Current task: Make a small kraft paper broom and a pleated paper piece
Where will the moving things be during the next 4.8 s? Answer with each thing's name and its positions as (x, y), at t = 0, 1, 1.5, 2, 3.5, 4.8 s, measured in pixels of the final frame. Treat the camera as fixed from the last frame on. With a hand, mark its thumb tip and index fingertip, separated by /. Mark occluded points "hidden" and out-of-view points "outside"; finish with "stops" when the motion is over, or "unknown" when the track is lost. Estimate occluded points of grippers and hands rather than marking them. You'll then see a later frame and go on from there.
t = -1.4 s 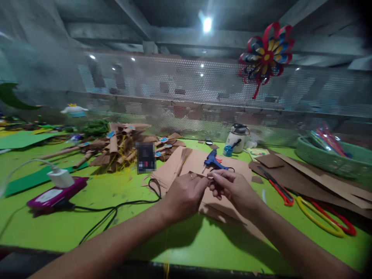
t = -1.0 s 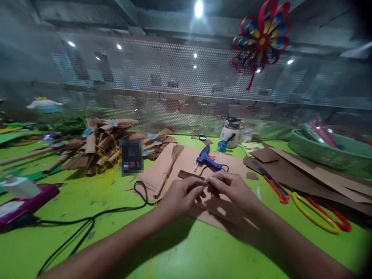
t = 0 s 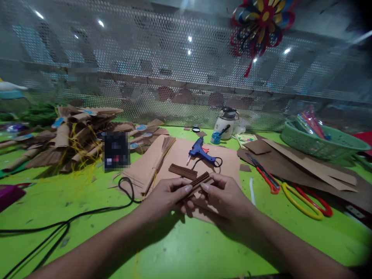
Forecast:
pleated brown kraft paper piece: (196, 184) (192, 191) (195, 191) (194, 191) (195, 191) (189, 194)
left hand: (194, 188)/(199, 193) (191, 185)/(192, 195) (194, 188)/(195, 198) (192, 187)/(195, 195) (194, 188)/(196, 198) (187, 182)/(194, 190)
right hand: (202, 187)/(199, 187) (201, 194)/(195, 192) (202, 191)/(196, 191) (203, 189)/(197, 190) (202, 191)/(194, 191) (200, 201)/(196, 196)

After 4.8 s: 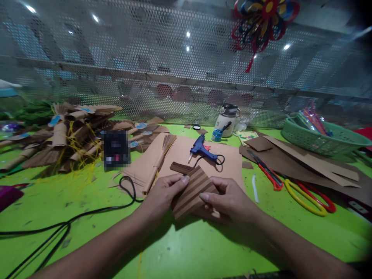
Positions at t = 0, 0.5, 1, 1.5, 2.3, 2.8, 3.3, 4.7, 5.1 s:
pleated brown kraft paper piece: (192, 192) (193, 187) (193, 189) (193, 190) (194, 188) (195, 188) (195, 188) (177, 165) (178, 168)
left hand: (190, 180)/(197, 188) (190, 178)/(194, 186) (187, 176)/(193, 184) (188, 176)/(195, 182) (185, 177)/(193, 184) (188, 179)/(192, 186) (189, 179)/(195, 185) (171, 160)/(177, 161) (173, 161)/(178, 162)
right hand: (204, 199)/(200, 194) (200, 200)/(196, 199) (200, 203)/(197, 202) (201, 203)/(196, 200) (201, 197)/(196, 196) (202, 197)/(196, 195) (201, 196)/(198, 198) (217, 169)/(211, 186) (208, 178)/(211, 191)

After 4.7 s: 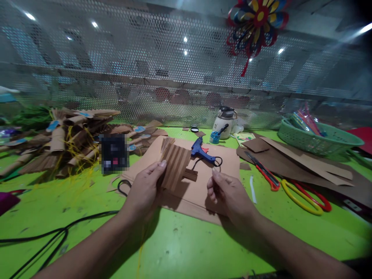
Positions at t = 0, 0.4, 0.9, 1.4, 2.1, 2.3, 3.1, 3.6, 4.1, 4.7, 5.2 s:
pleated brown kraft paper piece: (176, 168) (177, 171) (184, 177) (188, 182) (188, 185) stops
left hand: (169, 163)/(175, 164) (171, 164)/(176, 165) (179, 170)/(184, 172) (183, 175)/(189, 178) (183, 176)/(187, 187) (184, 176)/(187, 187) (184, 176)/(188, 186) (184, 177)/(188, 186) (184, 178)/(189, 185) (185, 177)/(187, 188) (183, 176)/(190, 183)
right hand: (215, 171)/(209, 187) (206, 180)/(209, 193) (205, 182)/(208, 194) (204, 182)/(207, 195) (202, 184)/(206, 196) (203, 184)/(206, 194) (203, 183)/(205, 196) (204, 183)/(205, 195) (203, 183)/(205, 195) (208, 176)/(208, 193) (203, 181)/(203, 192)

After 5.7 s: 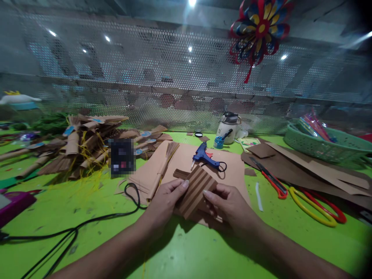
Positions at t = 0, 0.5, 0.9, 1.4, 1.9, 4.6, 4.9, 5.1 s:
pleated brown kraft paper piece: (196, 193) (196, 191) (196, 193) (197, 194) (198, 195) (204, 208) (200, 211) (197, 214)
left hand: (190, 183)/(199, 187) (194, 185)/(200, 186) (194, 185)/(200, 185) (195, 185)/(202, 186) (195, 185)/(204, 188) (198, 211)/(204, 212) stops
right hand: (207, 193)/(202, 197) (206, 192)/(205, 201) (208, 193)/(206, 201) (207, 193)/(207, 202) (208, 193)/(208, 203) (152, 155)/(148, 157) (145, 170)/(138, 170) (141, 171)/(135, 171)

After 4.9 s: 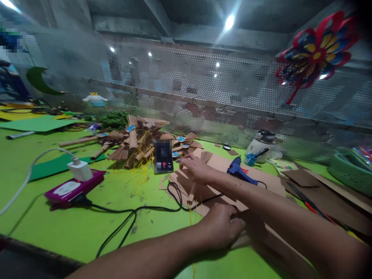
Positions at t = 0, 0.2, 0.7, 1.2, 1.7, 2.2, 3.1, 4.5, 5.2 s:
pleated brown kraft paper piece: (245, 225) (241, 226) (246, 222) (249, 222) (252, 223) (251, 225) (249, 212) (264, 237) (263, 238)
left hand: (244, 225)/(248, 229) (243, 223)/(246, 229) (245, 220)/(246, 229) (249, 215)/(246, 227) (256, 216)/(253, 226) (251, 208)/(245, 223) (248, 202)/(250, 204) (266, 231)/(247, 241) (263, 230)/(247, 241)
right hand: (186, 170)/(181, 169) (181, 171)/(176, 170) (205, 153)/(200, 153) (267, 201)/(261, 197) (261, 220)/(255, 224) (264, 232)/(256, 233) (283, 198)/(276, 210) (329, 231)/(322, 234) (328, 233)/(322, 235)

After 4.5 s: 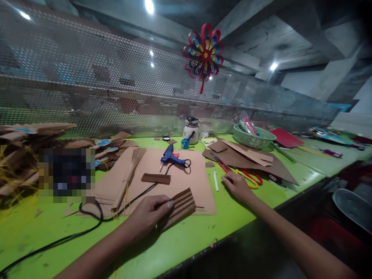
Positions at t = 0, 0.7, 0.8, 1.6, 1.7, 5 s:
pleated brown kraft paper piece: (177, 208) (177, 209) (178, 209) (177, 210) (177, 209) (173, 200)
left hand: (177, 203)/(167, 219) (176, 204)/(168, 219) (175, 204)/(167, 218) (175, 203)/(166, 219) (174, 202)/(165, 219) (170, 195)/(168, 204)
right hand: (224, 179)/(223, 182) (224, 180)/(223, 183) (224, 180)/(223, 183) (223, 183)/(223, 185) (223, 183)/(223, 185) (248, 175)/(249, 180)

